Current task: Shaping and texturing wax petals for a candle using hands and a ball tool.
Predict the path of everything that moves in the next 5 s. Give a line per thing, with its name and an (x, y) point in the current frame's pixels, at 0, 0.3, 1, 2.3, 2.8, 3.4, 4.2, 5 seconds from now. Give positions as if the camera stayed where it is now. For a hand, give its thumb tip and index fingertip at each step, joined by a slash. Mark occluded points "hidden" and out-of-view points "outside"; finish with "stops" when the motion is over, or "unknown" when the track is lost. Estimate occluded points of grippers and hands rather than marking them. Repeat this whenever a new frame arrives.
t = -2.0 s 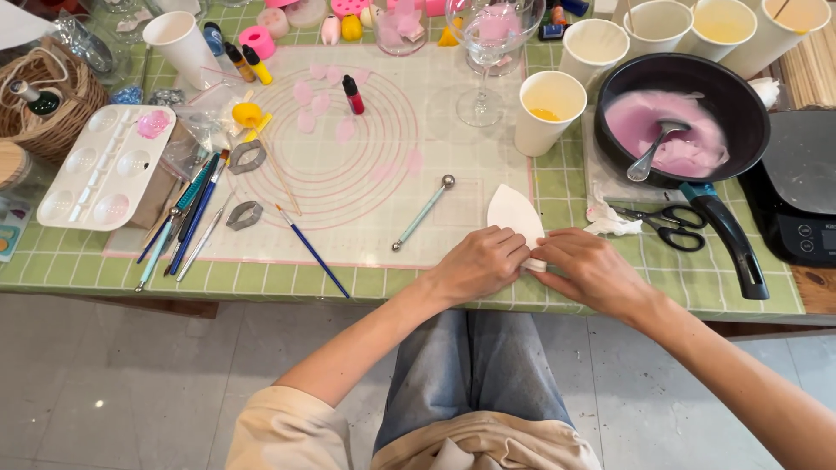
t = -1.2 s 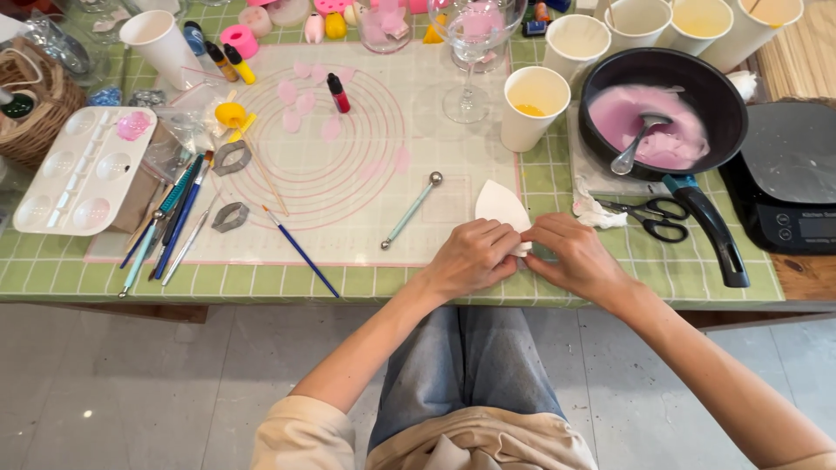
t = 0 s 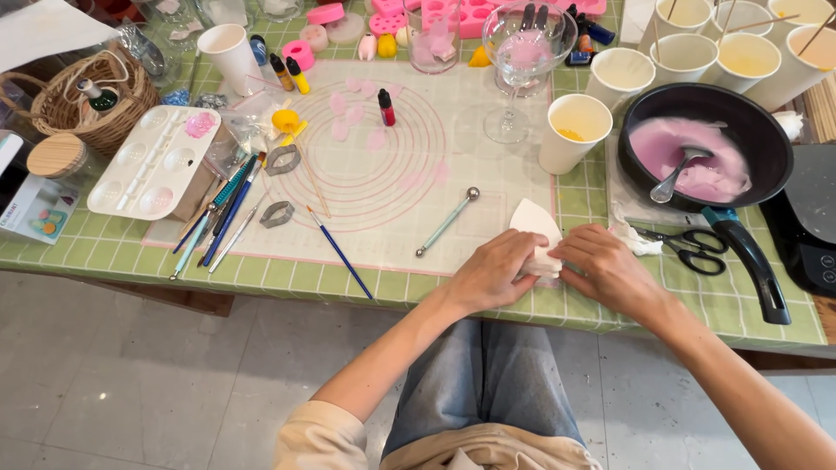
white leaf-shaped silicone veiner, lower half: (545, 270) (543, 263) (541, 261) (538, 262) (538, 264) (533, 255) stops
left hand: (531, 274)/(542, 244) (528, 268)/(542, 239) (523, 263)/(539, 234) (542, 275)/(529, 246) (536, 269)/(534, 241) (522, 259)/(532, 229) (529, 260)/(527, 243) (522, 255)/(528, 242)
right hand: (562, 275)/(554, 253) (561, 271)/(551, 249) (560, 267)/(547, 244) (558, 259)/(542, 238) (559, 261)/(542, 240) (552, 259)/(537, 239) (549, 258)/(534, 235) (555, 255)/(538, 235)

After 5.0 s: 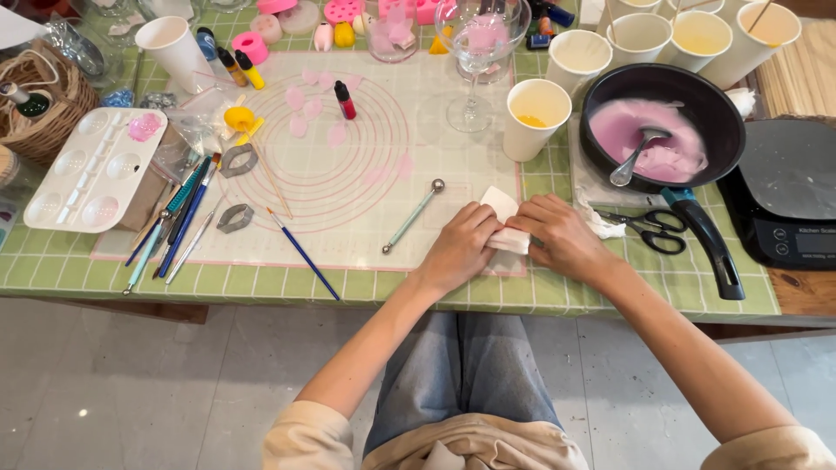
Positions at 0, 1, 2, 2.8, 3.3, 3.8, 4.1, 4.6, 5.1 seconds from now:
white leaf-shaped silicone veiner, upper half: (504, 217) (508, 223) (507, 219) (506, 171) (495, 171) stops
white leaf-shaped silicone veiner, lower half: (511, 245) (516, 259) hidden (511, 234) (514, 235) (522, 235) (497, 229) stops
teal ball tool with metal ends: (413, 217) (413, 217) (413, 217) (413, 217) (413, 217) (413, 217) (413, 217) (413, 217) (430, 206)
thin pink wax petal: hidden hidden hidden (511, 244) (511, 244) (512, 252) (506, 240) (525, 240) (530, 245)
left hand: (495, 246)/(500, 232) (489, 246)/(496, 243) (507, 247)/(498, 241) (490, 184)/(492, 185) (491, 193)/(494, 183) (523, 266)/(517, 248) (510, 245)/(508, 241) (534, 253)/(531, 245) (419, 221)/(415, 211)
right hand: (528, 244)/(509, 224) (532, 259)/(517, 227) (552, 249)/(534, 264) (528, 275)/(522, 254) (529, 272)/(519, 260) (528, 273)/(521, 264) (538, 277)/(530, 268) (584, 193)/(504, 177) (590, 194)/(504, 173)

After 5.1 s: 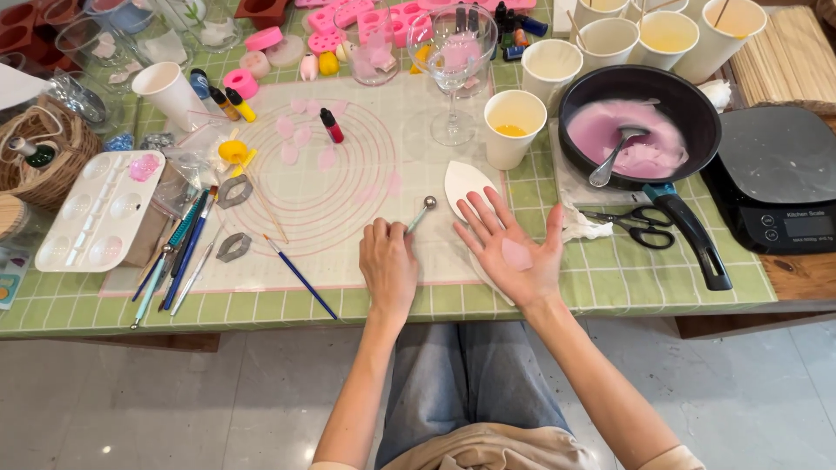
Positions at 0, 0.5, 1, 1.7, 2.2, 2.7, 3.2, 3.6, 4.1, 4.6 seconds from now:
teal ball tool with metal ends: (413, 225) (484, 257) (488, 249) (477, 257) (480, 268) (475, 260) (495, 284) (482, 261) (490, 258) (477, 253)
left hand: (407, 239)/(402, 230) (488, 269)/(472, 266) (486, 259)/(472, 273) (477, 269)/(465, 271) (481, 280)/(468, 279) (468, 264)/(466, 274) (488, 301)/(490, 302) (478, 273)/(480, 285) (488, 262)/(478, 274) (479, 263)/(471, 268)
right hand: (566, 201)/(484, 187) (565, 198)/(483, 185) (568, 205)/(492, 192) (558, 203)/(491, 197) (571, 202)/(493, 189) (573, 205)/(499, 190) (569, 205)/(498, 190) (572, 205)/(496, 190) (571, 206)/(493, 193) (575, 205)/(505, 191)

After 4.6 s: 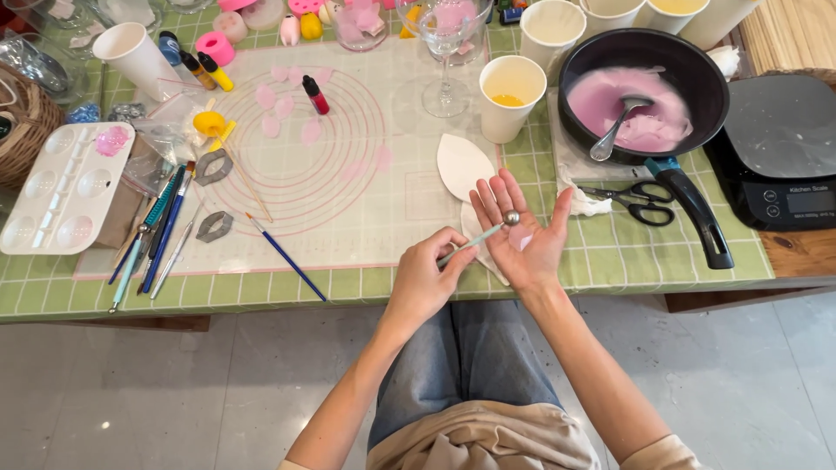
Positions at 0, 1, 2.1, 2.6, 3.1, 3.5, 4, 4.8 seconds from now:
teal ball tool with metal ends: (474, 242) (431, 212) (386, 217) stops
thin pink wax petal: (521, 235) (521, 237) (456, 228) (469, 237) (471, 229) (472, 234) (481, 228) (481, 228)
left hand: (475, 250)/(467, 255) (434, 223)/(434, 233) (452, 217)/(445, 219) (460, 226)/(462, 222) (459, 213)/(467, 200) (463, 218)/(469, 216) (459, 208)/(468, 186) (476, 235)/(471, 236)
right hand: (577, 188)/(503, 173) (579, 187)/(508, 159) (473, 228)/(462, 222) (482, 234)/(469, 236) (486, 230)/(472, 228) (487, 232)/(472, 228) (498, 227)/(480, 223) (494, 229)/(496, 215)

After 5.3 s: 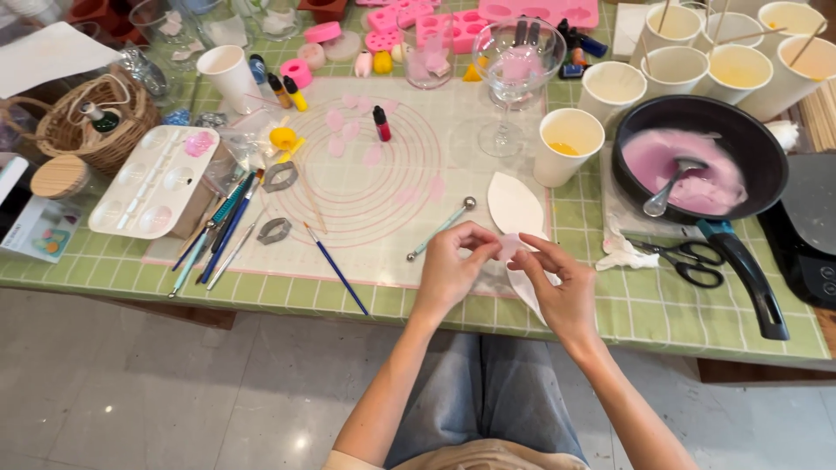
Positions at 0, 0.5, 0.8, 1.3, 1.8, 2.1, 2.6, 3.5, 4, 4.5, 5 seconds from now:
thin pink wax petal: (509, 247) (341, 168) (344, 162) stops
thin pink wax petal: (408, 195) (408, 195) (408, 195) (408, 195) (410, 188) (412, 185) (413, 188) (525, 250) (545, 260) (538, 277) (537, 283)
left hand: (497, 245)/(496, 244) (334, 167)/(333, 167) (336, 163)/(339, 164) (390, 180)/(398, 172) (413, 185)/(415, 184) (406, 185)/(414, 179) (412, 191)/(415, 185) (521, 244)/(523, 229) (535, 273)/(537, 270) (544, 307)/(543, 290) (518, 250)/(525, 235)
right hand: (520, 257)/(521, 236) (548, 246)/(546, 232) (548, 249)/(544, 231) (546, 248)/(542, 231) (545, 248)/(540, 232) (546, 248)/(541, 233) (544, 250)/(538, 235) (530, 267)/(532, 254) (560, 271)/(559, 255) (558, 297)/(552, 276) (550, 295)/(547, 270)

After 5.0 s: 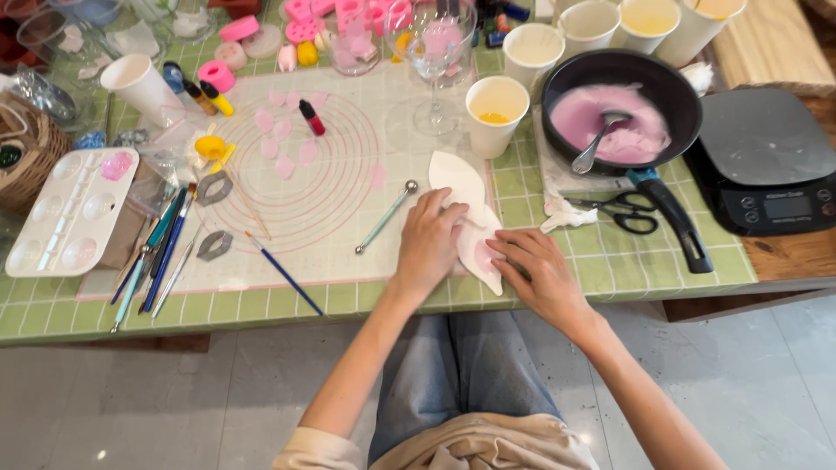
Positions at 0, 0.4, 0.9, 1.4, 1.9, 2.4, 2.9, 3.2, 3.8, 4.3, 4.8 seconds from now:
white leaf-shaped silicone veiner, upper half: (457, 184) (458, 188) (453, 184) (480, 229) (480, 235) (481, 234) (481, 233) (480, 231) (480, 229) stops
white leaf-shaped silicone veiner, lower half: (479, 248) (479, 248) (479, 248) (479, 248) hidden hidden hidden hidden (494, 267) stops
left hand: (463, 227)/(467, 211) (460, 215)/(447, 189) (435, 195)/(428, 179) (463, 237)/(448, 221) (464, 245)/(452, 235) (481, 268)/(481, 263) (485, 275)/(483, 272) (479, 276)/(479, 272) (482, 277)/(487, 260) (481, 269)/(484, 255) (489, 261)/(487, 255)
right hand: (497, 266)/(491, 242) (485, 210)/(491, 185) (477, 193)/(476, 168) (510, 248)/(506, 223) (507, 257)/(504, 232) (507, 258)/(505, 235) (519, 282)/(505, 270) (520, 283)/(502, 269) (503, 273)/(500, 256) (506, 268)/(500, 248) (505, 266)/(500, 247)

